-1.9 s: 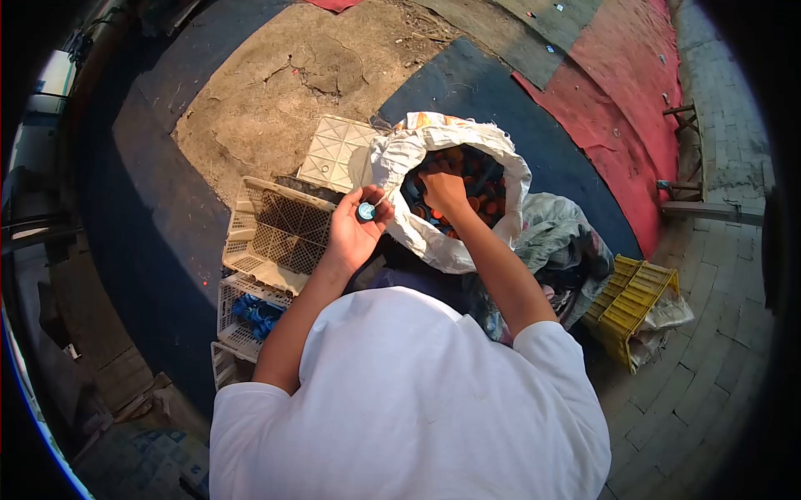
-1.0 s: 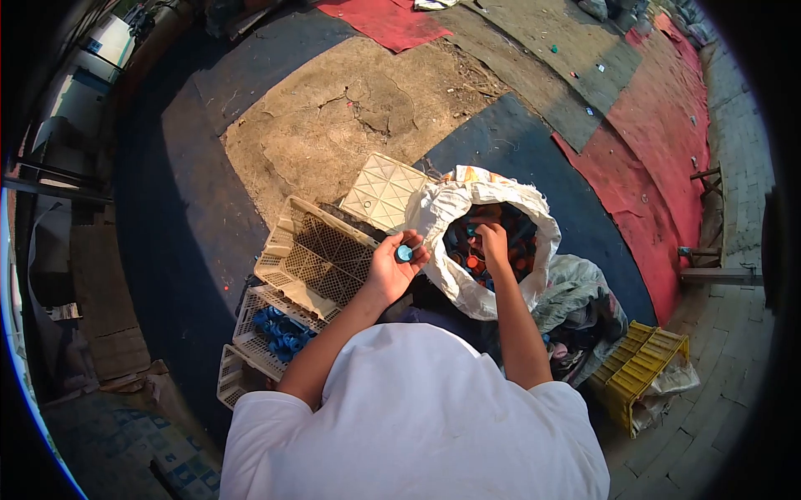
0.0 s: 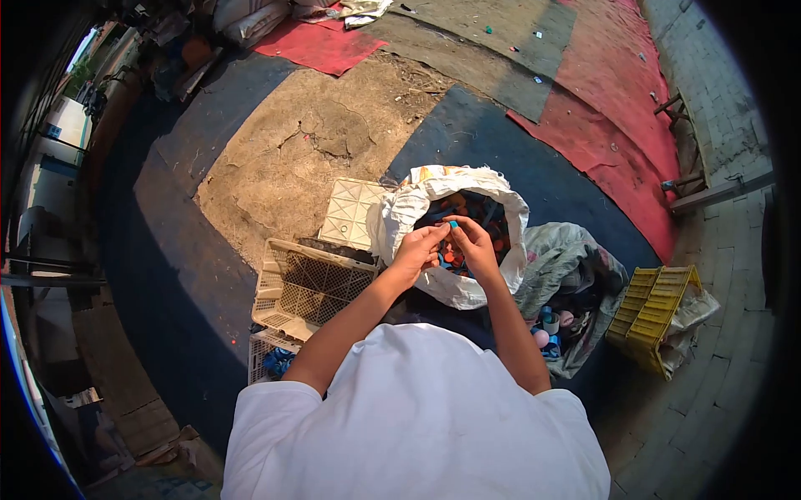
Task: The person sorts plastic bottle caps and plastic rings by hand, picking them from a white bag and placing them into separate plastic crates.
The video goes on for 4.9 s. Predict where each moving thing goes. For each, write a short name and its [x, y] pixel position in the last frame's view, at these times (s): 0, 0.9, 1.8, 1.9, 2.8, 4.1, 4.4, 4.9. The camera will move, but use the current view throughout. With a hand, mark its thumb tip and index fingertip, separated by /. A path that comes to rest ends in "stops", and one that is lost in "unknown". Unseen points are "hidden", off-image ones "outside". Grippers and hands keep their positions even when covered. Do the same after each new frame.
teal bottle caps: [404, 253] [436, 240] [438, 250] [438, 252] [418, 249] [403, 249] [399, 250] [407, 247]
left hand: [444, 225]/[447, 236] [456, 234]/[458, 242] [430, 222]/[454, 229] [430, 224]/[453, 230] [408, 230]/[429, 223] [390, 227]/[408, 220] [387, 228]/[405, 222] [396, 225]/[417, 217]
right hand: [453, 228]/[445, 221] [458, 235]/[455, 223] [451, 247]/[457, 227] [447, 247]/[454, 226] [472, 235]/[479, 226] [469, 214]/[479, 213] [471, 208]/[480, 208] [432, 222]/[432, 219]

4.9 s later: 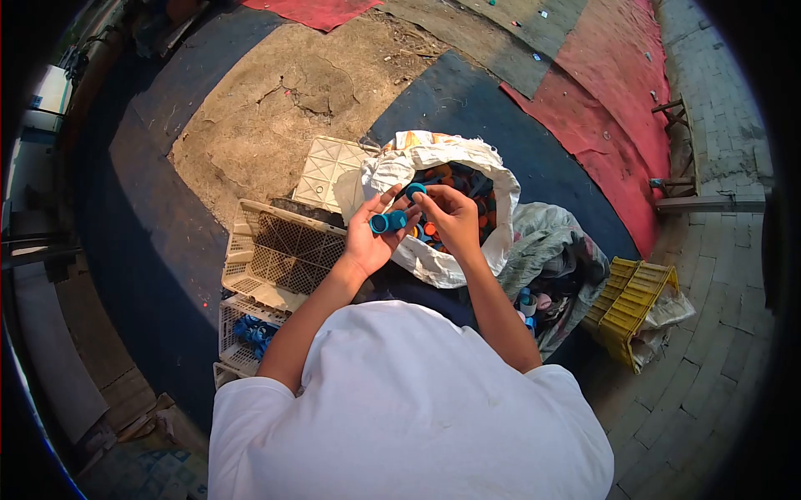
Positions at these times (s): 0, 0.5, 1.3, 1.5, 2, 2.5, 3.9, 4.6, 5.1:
left hand: [378, 196]/[401, 188] [365, 201]/[381, 191] [363, 206]/[380, 194] [364, 205]/[381, 194] [367, 205]/[383, 194] [373, 203]/[391, 193] [376, 201]/[394, 191] [372, 206]/[389, 196] [359, 206]/[376, 196]
right hand: [418, 196]/[418, 192] [444, 202]/[449, 201] [450, 202]/[460, 198] [448, 198]/[458, 194] [448, 202]/[457, 195] [464, 192]/[467, 193] [403, 234]/[411, 202] [429, 167]/[436, 169] [429, 156]/[448, 152]

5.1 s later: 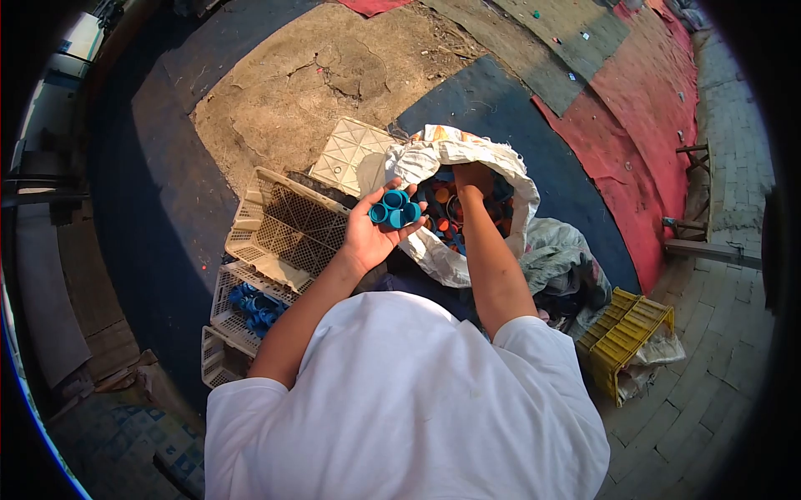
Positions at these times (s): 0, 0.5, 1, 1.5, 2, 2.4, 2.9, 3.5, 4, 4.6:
teal bottle caps: [394, 210] [397, 212] [400, 207] [414, 206] [421, 205] [419, 205] [424, 199] [396, 230] [336, 279] [245, 335]
left hand: [380, 189]/[399, 182] [383, 191]/[401, 184] [386, 186]/[404, 179] [400, 184]/[420, 177] [405, 180]/[430, 176] [403, 182]/[426, 175] [401, 178]/[423, 164] [372, 212]/[394, 197] [315, 275]/[325, 257] [233, 333]/[236, 318]
right hand: [455, 153]/[474, 153] [457, 152]/[480, 146] [473, 187]/[477, 188] [484, 203]/[485, 196] [434, 221]/[444, 202] [450, 203]/[453, 183] [472, 184]/[446, 166] [426, 212]/[423, 193] [359, 251]/[348, 238] [252, 304]/[248, 297]

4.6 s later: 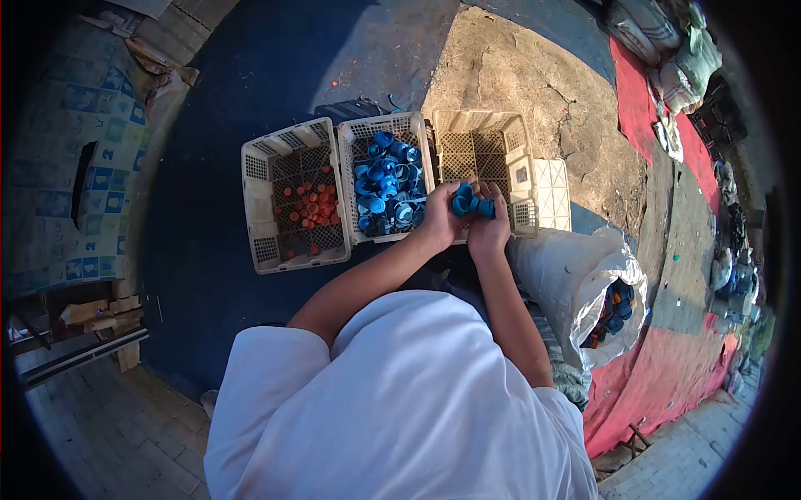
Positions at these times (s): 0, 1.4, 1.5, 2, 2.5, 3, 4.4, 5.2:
teal bottle caps: [471, 203] [380, 185] [380, 185] hidden hidden hidden hidden hidden
left hand: [456, 184]/[472, 180] [366, 169]/[380, 166] [366, 169]/[382, 166] [368, 172]/[387, 170] [440, 185]/[456, 190] [532, 248]/[538, 255] [624, 271]/[622, 283] [628, 270]/[626, 280]
right hand: [502, 196]/[491, 183] [417, 167]/[407, 170] [418, 168]/[408, 171] [417, 178]/[410, 182] [515, 259]/[508, 253] [560, 340]/[556, 334] [598, 317]/[603, 314] [601, 318]/[604, 317]

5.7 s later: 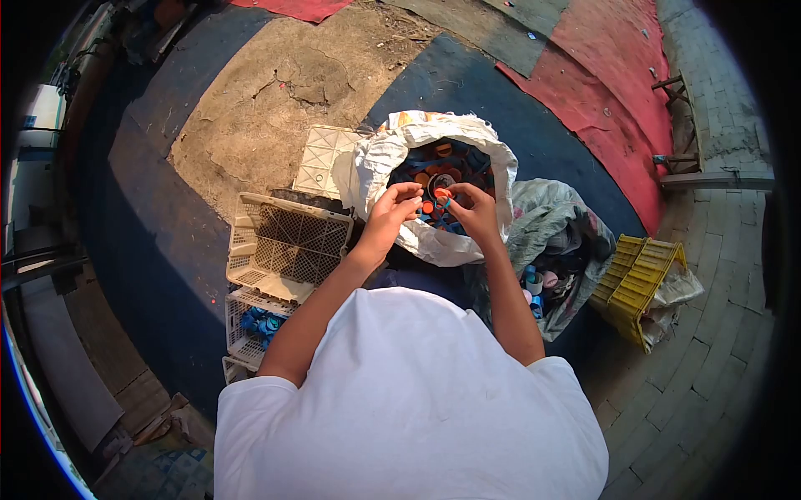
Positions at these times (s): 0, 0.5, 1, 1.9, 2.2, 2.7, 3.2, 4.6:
orange-red bottle caps: [442, 194] [427, 204] [408, 202] [392, 203] [394, 204] [404, 203] [392, 205] [405, 197]
left hand: [412, 196]/[418, 186] [413, 175]/[432, 173] [394, 178]/[411, 171] [375, 182]/[396, 175] [378, 182]/[399, 176] [387, 181]/[407, 175] [378, 183]/[398, 174] [393, 178]/[413, 174]
right hand: [443, 200]/[447, 192] [438, 206]/[434, 193] [469, 212]/[464, 202] [443, 199]/[448, 194] [444, 198]/[449, 196] [420, 194]/[424, 190] [436, 218]/[429, 203] [422, 199]/[420, 182]

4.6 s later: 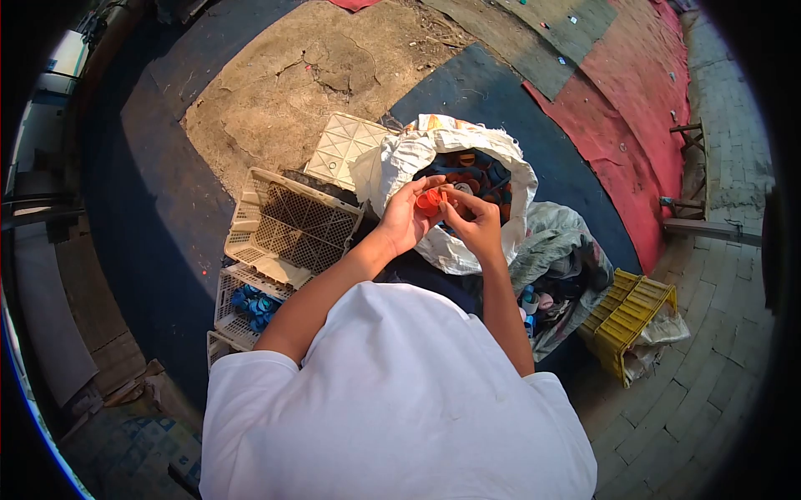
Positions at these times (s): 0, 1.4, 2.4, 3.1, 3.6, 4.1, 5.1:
orange-red bottle caps: [429, 200] [422, 200] [422, 204] [425, 203] [438, 204] [439, 216] [441, 232]
left hand: [420, 179]/[441, 179] [404, 179]/[430, 178] [405, 184]/[430, 183] [410, 183]/[433, 182] [422, 182]/[442, 180] [436, 199]/[453, 201] [440, 211]/[455, 212]
right hand: [447, 206]/[447, 188] [455, 220]/[461, 218] [450, 223]/[456, 221] [453, 217]/[462, 211] [462, 211]/[466, 208] [442, 219]/[451, 210] [482, 231]/[481, 231]

